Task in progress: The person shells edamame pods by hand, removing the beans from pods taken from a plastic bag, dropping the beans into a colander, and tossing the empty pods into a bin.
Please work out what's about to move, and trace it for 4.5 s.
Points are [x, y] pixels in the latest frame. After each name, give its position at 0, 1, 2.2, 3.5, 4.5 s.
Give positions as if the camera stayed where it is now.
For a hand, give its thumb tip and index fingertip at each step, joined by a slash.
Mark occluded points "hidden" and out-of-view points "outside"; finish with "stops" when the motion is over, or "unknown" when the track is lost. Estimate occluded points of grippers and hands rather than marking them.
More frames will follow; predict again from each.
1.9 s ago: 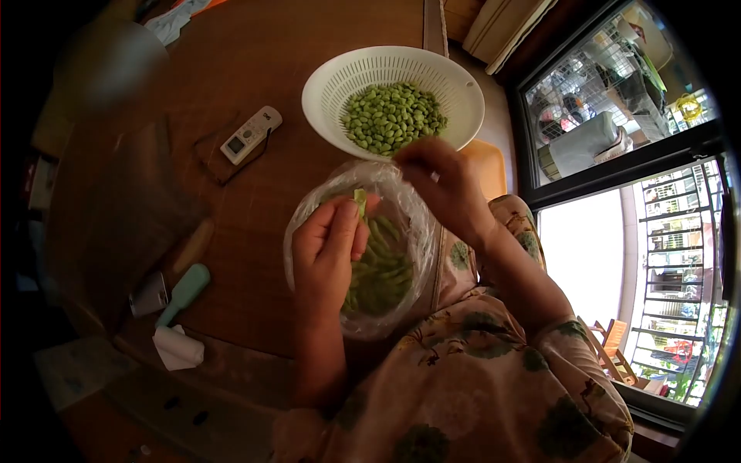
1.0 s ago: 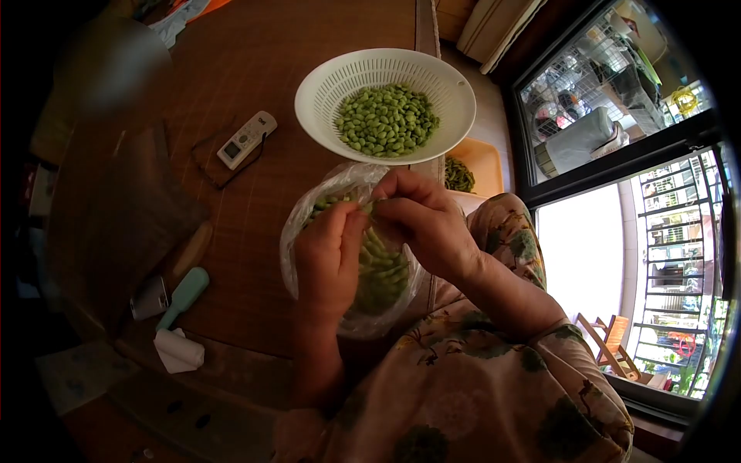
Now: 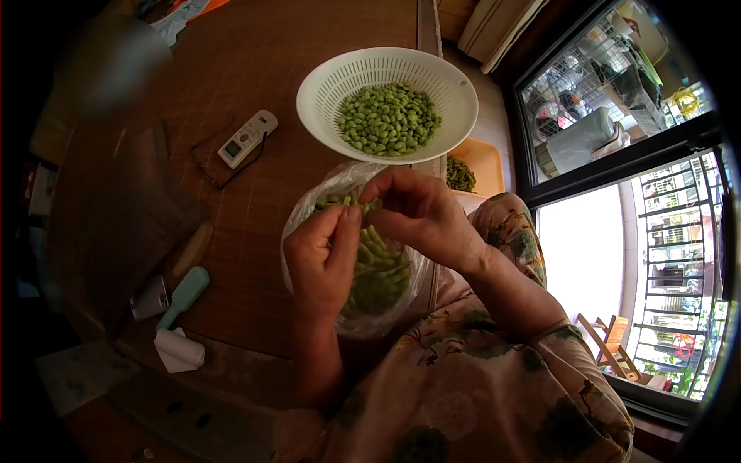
green edamame pod: [365, 208] [380, 211] hidden hidden hidden
left hand: [352, 208]/[355, 231] [379, 225]/[369, 222] [328, 204]/[342, 206] [373, 230]/[369, 215] [373, 228]/[367, 199]
right hand: [373, 219]/[366, 201] [391, 200]/[382, 189] [382, 231]/[378, 222] [386, 219]/[378, 208] [399, 202]/[382, 190]

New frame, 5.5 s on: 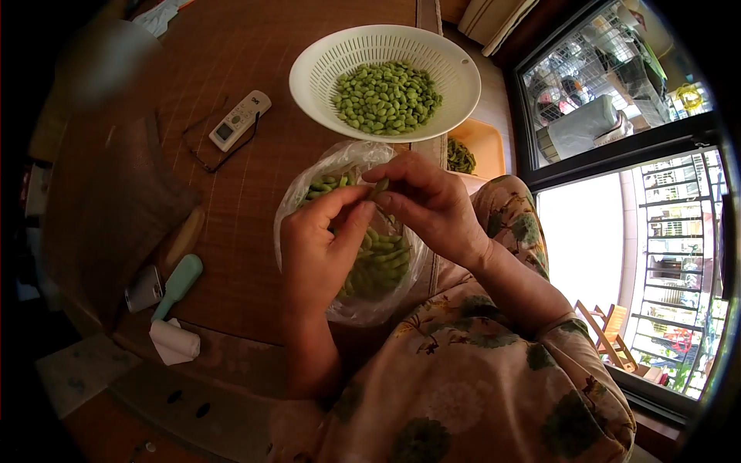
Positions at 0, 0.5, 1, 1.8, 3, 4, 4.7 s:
green edamame pod: [377, 190] [379, 187] [370, 188] [366, 188] [356, 199] [351, 193] hidden
left hand: [369, 205]/[365, 192] [366, 201]/[367, 193] [352, 195]/[359, 195] [357, 192]/[359, 191] [347, 188]/[352, 197] [342, 188]/[351, 198] unknown
right hand: [383, 201]/[370, 178] [386, 196]/[368, 179] [389, 193]/[361, 179] [373, 192]/[369, 183] [371, 208]/[368, 191] [406, 108]/[405, 107] [423, 135]/[420, 131]

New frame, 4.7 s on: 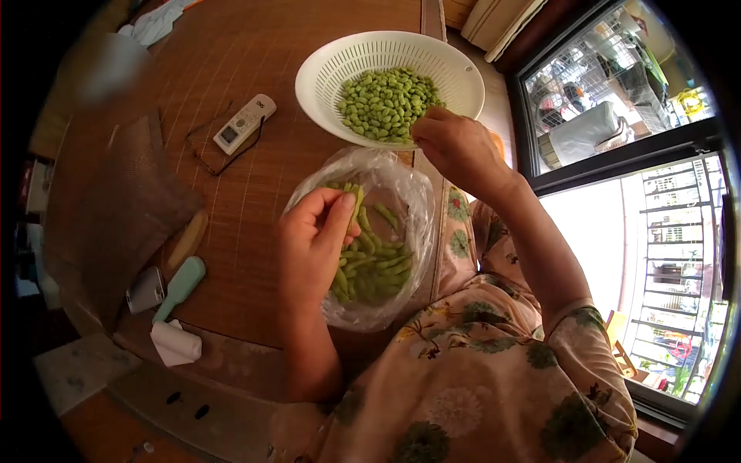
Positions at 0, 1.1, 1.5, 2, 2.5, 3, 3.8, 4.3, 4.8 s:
green edamame pod: hidden [359, 201] [358, 199] [383, 207] [385, 203] hidden hidden hidden hidden
right hand: [428, 143]/[425, 139] [503, 127]/[504, 126] [507, 115]/[507, 121] [393, 207]/[389, 195] [405, 196]/[400, 190] [511, 142]/[512, 132] [377, 222]/[364, 214] [382, 219]/[368, 211] [381, 218]/[373, 205]

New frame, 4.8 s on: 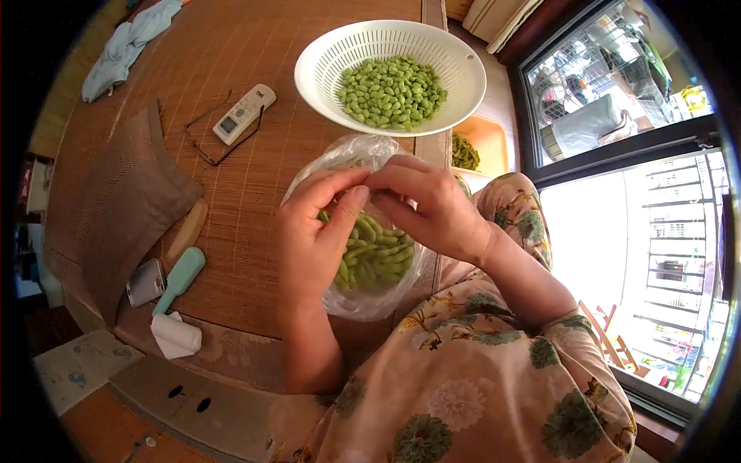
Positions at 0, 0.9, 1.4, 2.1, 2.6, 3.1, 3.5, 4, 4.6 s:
left hand: [359, 185]/[359, 172] [368, 203]/[363, 183] [368, 198]/[363, 181] [370, 204]/[366, 190] [360, 195]/[358, 190] [351, 187]/[358, 197] [346, 181]/[351, 209] [345, 187]/[354, 205] [352, 187]/[366, 201]
right hand: [381, 203]/[373, 190] [388, 189]/[376, 180] [388, 185]/[377, 182] [388, 193]/[383, 189] [385, 188]/[375, 184] [365, 197]/[364, 186] [370, 196]/[369, 183] [370, 197]/[368, 179] [423, 119]/[415, 97]

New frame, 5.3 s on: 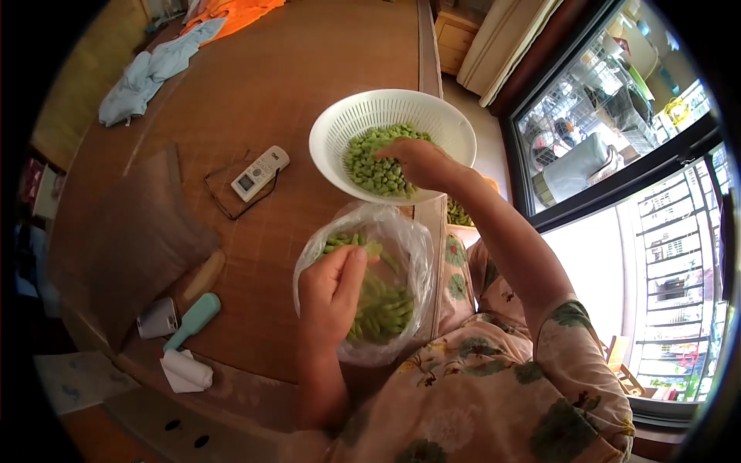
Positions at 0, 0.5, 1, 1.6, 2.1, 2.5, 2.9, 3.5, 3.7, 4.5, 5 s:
green edamame pod: [372, 249] [376, 241] [379, 252] [383, 266] [395, 255] [392, 254] [394, 251] hidden hidden hidden [413, 275]
left hand: [361, 253]/[369, 256] [370, 253]/[371, 251] [385, 261]/[386, 256] [370, 258]/[383, 278] [376, 250]/[397, 265] [397, 265]/[393, 258] [392, 264]/[393, 266] [388, 269]/[384, 280] [387, 270]/[381, 286] [393, 278]/[385, 287] [398, 282]/[390, 281]
right hand: [403, 161]/[382, 158] [396, 242]/[387, 231] [394, 254]/[383, 246] [393, 256]/[381, 260] [408, 256]/[395, 256] [401, 255]/[393, 255] [404, 259]/[394, 258] [399, 268]/[388, 260] [400, 267]/[388, 260] [400, 259]/[395, 253] [414, 178]/[414, 168]

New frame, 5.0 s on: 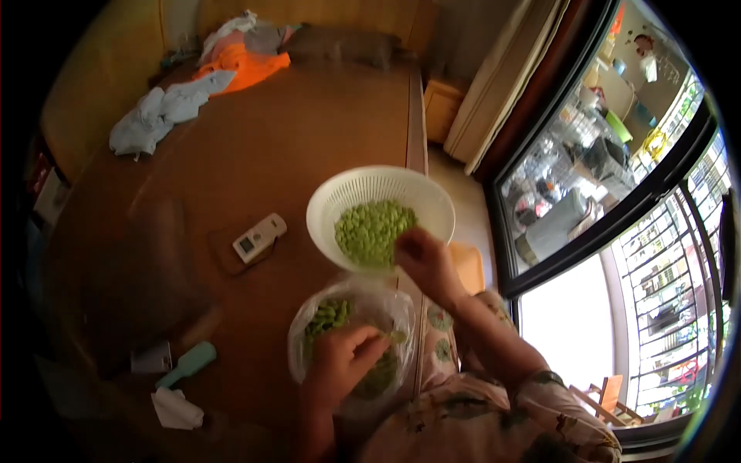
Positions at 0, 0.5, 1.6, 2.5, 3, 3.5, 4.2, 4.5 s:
green edamame pod: [395, 337] [376, 325] hidden hidden hidden hidden hidden hidden
left hand: [382, 343]/[376, 342] [375, 333]/[370, 328] [352, 317]/[354, 310] [375, 326]/[372, 316] stops
right hand: [398, 253]/[398, 244] [386, 331]/[380, 317] [406, 319]/[401, 312] [382, 322]/[377, 327] [388, 320]/[378, 311] [386, 322]/[381, 316] stops

